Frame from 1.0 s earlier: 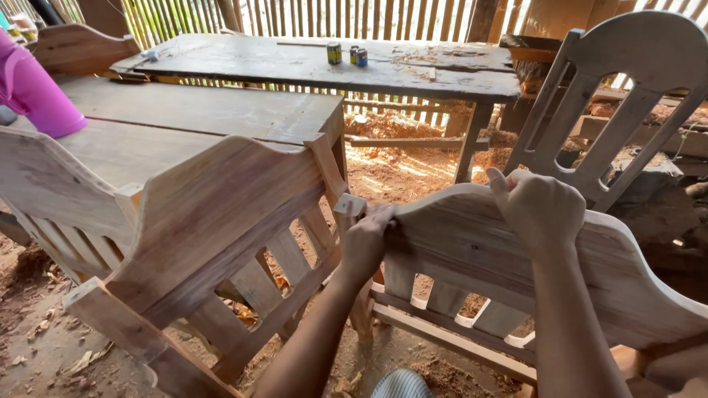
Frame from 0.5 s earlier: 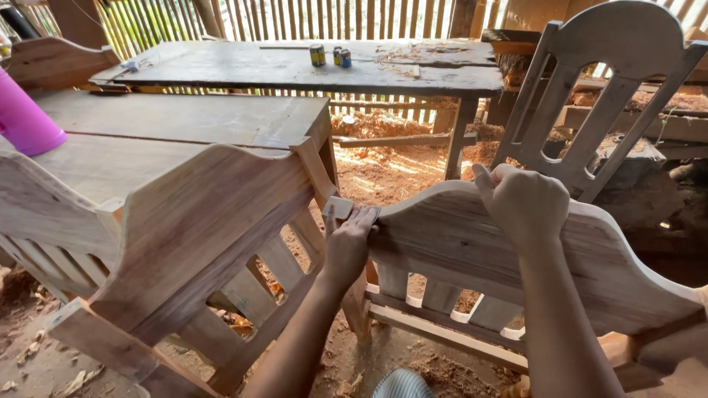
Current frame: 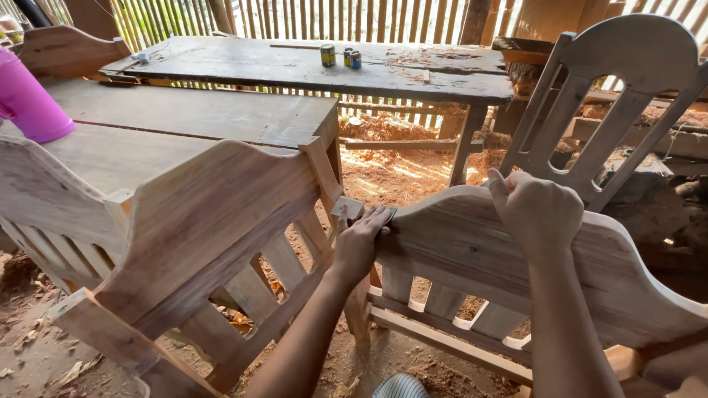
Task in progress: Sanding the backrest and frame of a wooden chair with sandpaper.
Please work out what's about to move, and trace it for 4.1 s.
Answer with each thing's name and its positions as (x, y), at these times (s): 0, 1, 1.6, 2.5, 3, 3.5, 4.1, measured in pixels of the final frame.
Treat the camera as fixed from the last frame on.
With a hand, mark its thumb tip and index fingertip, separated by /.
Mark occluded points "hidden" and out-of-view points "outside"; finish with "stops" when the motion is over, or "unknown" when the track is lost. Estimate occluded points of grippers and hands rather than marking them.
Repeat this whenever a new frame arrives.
small folded dark sandpaper: (387, 219) hidden hidden hidden hidden (350, 258) (338, 240)
left hand: (382, 225)/(392, 207) (352, 212)/(363, 191) (355, 240)/(360, 194) (328, 237)/(320, 215) (325, 250)/(348, 251) (386, 274)/(352, 255) (379, 259)/(350, 240)

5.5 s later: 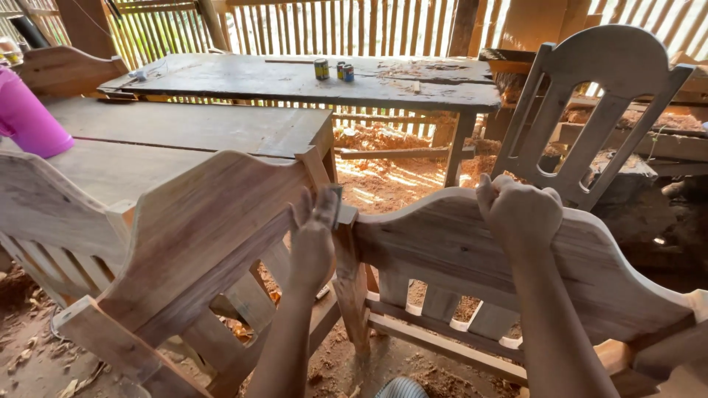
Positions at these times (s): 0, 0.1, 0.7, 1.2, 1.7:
small folded dark sandpaper: (333, 203) (311, 195) (341, 214) (348, 209) (356, 207)
left hand: (319, 221)/(334, 191) (315, 223)/(329, 201) (350, 232)/(340, 206) (345, 225)/(354, 213) (348, 217)/(352, 194)

